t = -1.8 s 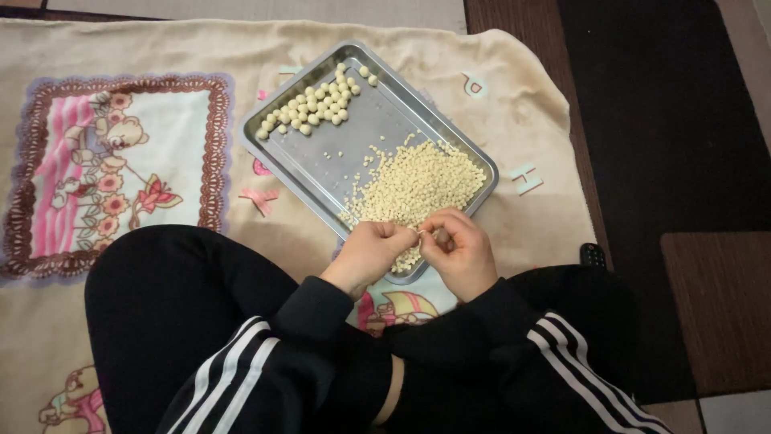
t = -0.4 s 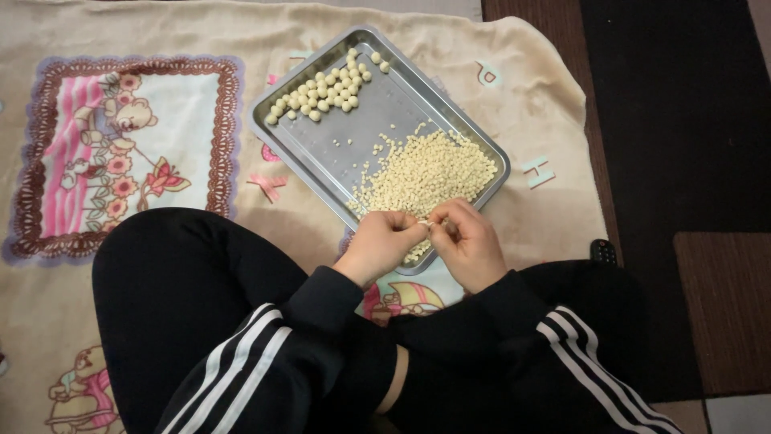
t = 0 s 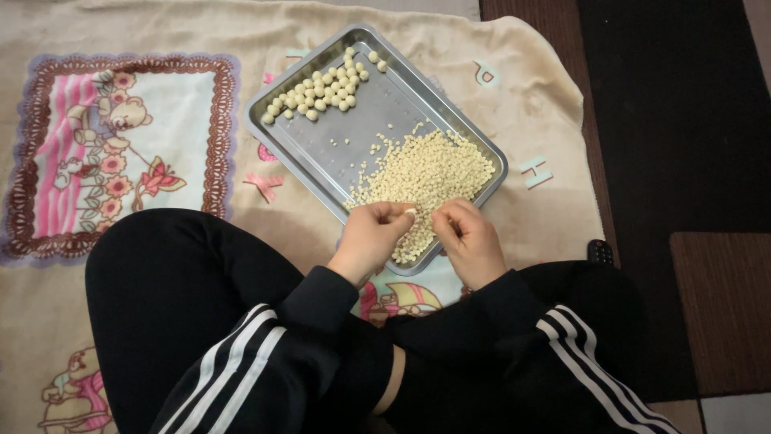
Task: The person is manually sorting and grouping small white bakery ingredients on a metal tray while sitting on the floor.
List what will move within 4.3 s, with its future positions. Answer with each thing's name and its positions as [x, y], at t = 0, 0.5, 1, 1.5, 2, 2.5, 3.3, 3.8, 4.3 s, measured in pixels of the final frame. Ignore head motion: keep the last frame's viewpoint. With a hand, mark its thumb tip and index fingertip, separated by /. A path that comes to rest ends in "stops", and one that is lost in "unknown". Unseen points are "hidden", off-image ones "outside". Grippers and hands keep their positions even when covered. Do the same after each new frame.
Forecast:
small pale dough piece: [411, 212] [417, 219] [419, 221] [415, 220] [420, 218] [416, 212] [424, 222] [412, 215] [417, 218]
left hand: [408, 221]/[407, 215] [417, 228]/[414, 222] [417, 232]/[416, 227] [410, 228]/[411, 216] [416, 223]/[412, 229] [414, 217]/[413, 222] [421, 231]/[417, 237] [413, 225]/[413, 218] [417, 224]/[414, 229]
right hand: [435, 215]/[436, 227] [425, 224]/[420, 215] [446, 209]/[445, 223] [423, 224]/[417, 216] [427, 226]/[426, 220] [434, 215]/[434, 226] [427, 226]/[425, 225] [426, 220]/[423, 216] [425, 224]/[421, 219]

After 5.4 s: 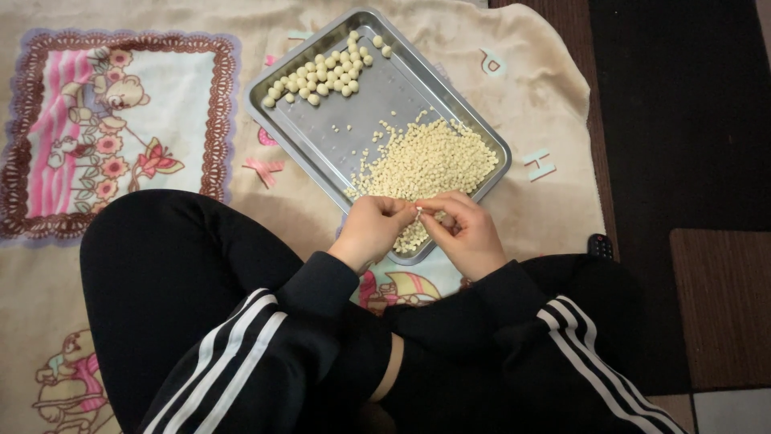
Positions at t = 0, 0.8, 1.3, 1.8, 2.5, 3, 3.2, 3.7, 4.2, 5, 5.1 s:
round pale dough ball: [313, 99] [313, 99] [313, 99] [313, 99] [313, 99] [313, 99] [313, 99] [313, 99] [313, 99] [310, 70] [310, 66]
left hand: [414, 215]/[412, 217] [418, 219]/[415, 224] [416, 215]/[411, 217] [416, 215]/[411, 219] [414, 214]/[412, 221] [415, 212]/[410, 217] [413, 213]/[411, 219] [414, 218]/[408, 227] [404, 221]/[395, 218] [314, 98]/[304, 101] [302, 91]/[291, 83]
right hand: [423, 220]/[417, 205] [440, 205]/[435, 215] [422, 216]/[417, 207] [444, 204]/[439, 208] [425, 217]/[422, 210] [426, 210]/[432, 221] [422, 218]/[424, 204] [427, 218]/[427, 221] [422, 215]/[419, 206] [427, 216]/[419, 205] [426, 210]/[416, 200]

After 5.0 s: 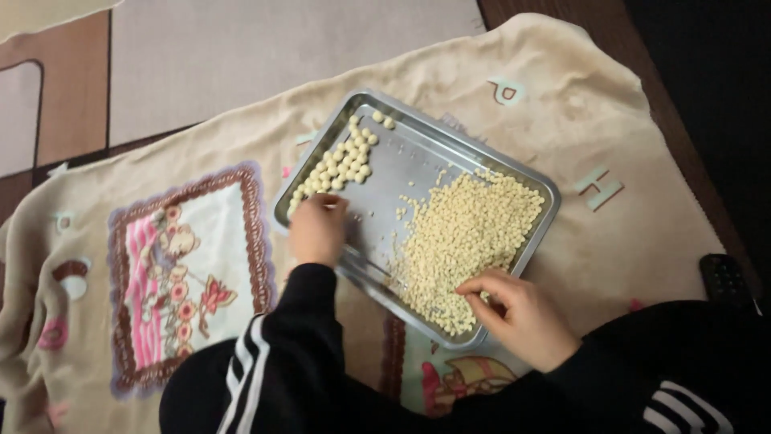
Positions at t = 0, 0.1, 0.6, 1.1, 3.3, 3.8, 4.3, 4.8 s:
round pale dough ball: [324, 197] [322, 195] [372, 240] [440, 302] [503, 262] [498, 279] [491, 291] [482, 304]
left hand: [342, 205]/[336, 207] [332, 199]/[322, 193] [354, 197]/[353, 197] [414, 288]/[417, 293] [455, 68]/[457, 68] unknown
right hand: [472, 306]/[461, 295] [470, 298]/[457, 289] [460, 288]/[449, 275] [440, 309]/[432, 292] [512, 273]/[494, 261] [505, 277]/[491, 265] [505, 303]/[496, 274] [490, 308]/[484, 274]

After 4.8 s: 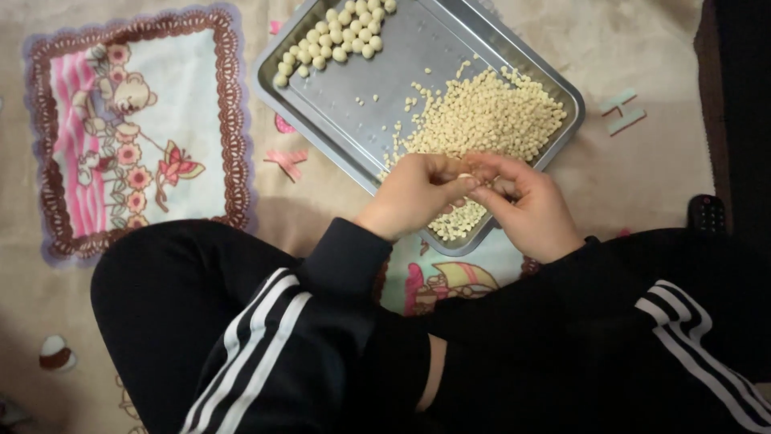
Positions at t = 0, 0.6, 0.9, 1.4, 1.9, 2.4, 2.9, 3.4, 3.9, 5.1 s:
left hand: [470, 185]/[461, 175] [458, 184]/[455, 192] [467, 185]/[462, 191] [451, 166]/[452, 177] [461, 176]/[459, 188] [459, 169]/[457, 181] [455, 175]/[456, 181] [464, 189]/[459, 198] [454, 173]/[455, 174] [455, 171]/[452, 170]
right hand: [470, 193]/[470, 158] [466, 190]/[464, 180] [481, 184]/[477, 180] [466, 190]/[483, 185] [471, 182]/[467, 171] [495, 160]/[492, 184] [468, 185]/[464, 165] [480, 185]/[476, 184] [477, 173]/[472, 168] [468, 181]/[482, 172]

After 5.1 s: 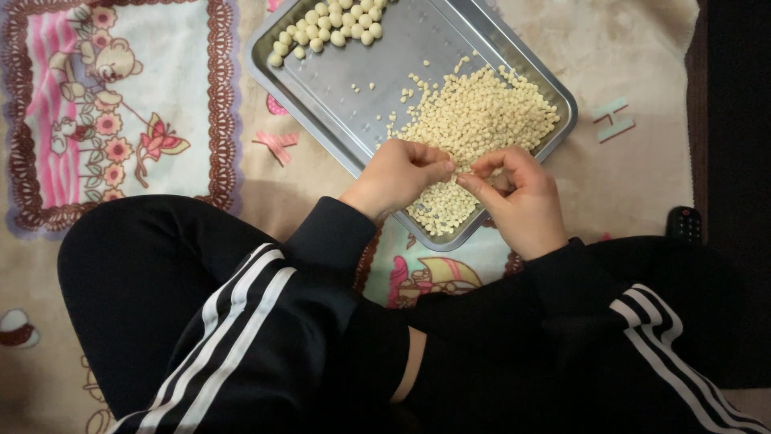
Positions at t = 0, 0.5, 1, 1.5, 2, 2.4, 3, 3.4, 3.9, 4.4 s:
left hand: [449, 168]/[446, 168] [458, 176]/[454, 185] [451, 167]/[452, 160] [461, 172]/[454, 185] [455, 162]/[452, 168] [449, 162]/[449, 156] [456, 165]/[452, 161] [460, 164]/[456, 164] [463, 165]/[456, 179] [462, 167]/[458, 175]
right hand: [462, 178]/[476, 170] [466, 180]/[461, 173] [473, 166]/[486, 186] [463, 180]/[459, 169] [477, 164]/[480, 172] [472, 169]/[484, 186] [477, 162]/[472, 154] [467, 175]/[463, 152] [470, 175]/[466, 164] [475, 169]/[472, 169]

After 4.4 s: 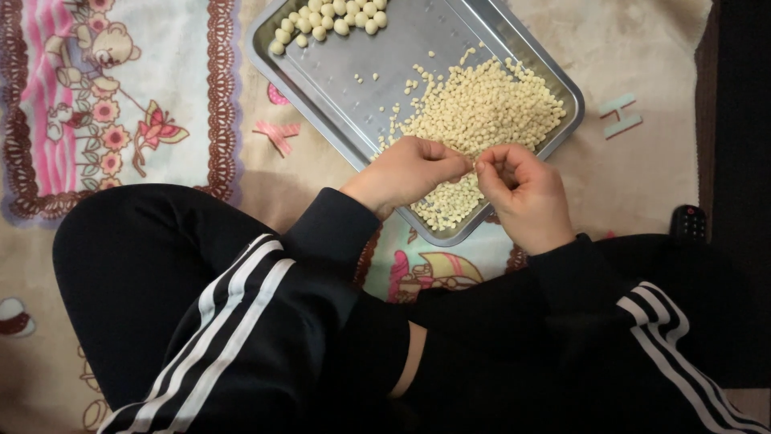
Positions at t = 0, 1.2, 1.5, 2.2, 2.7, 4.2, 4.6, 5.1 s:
left hand: [468, 166]/[463, 174] [468, 160]/[462, 173] [468, 169]/[460, 175] [457, 166]/[456, 158] [466, 167]/[461, 176] [466, 164]/[461, 173] [469, 153]/[460, 171] [470, 165]/[463, 182]
right hand: [480, 168]/[477, 168] [470, 172]/[469, 157] [475, 172]/[473, 162] [467, 177]/[496, 175] [468, 172]/[469, 161] [491, 155]/[482, 171] [490, 154]/[497, 166] [476, 167]/[474, 165]

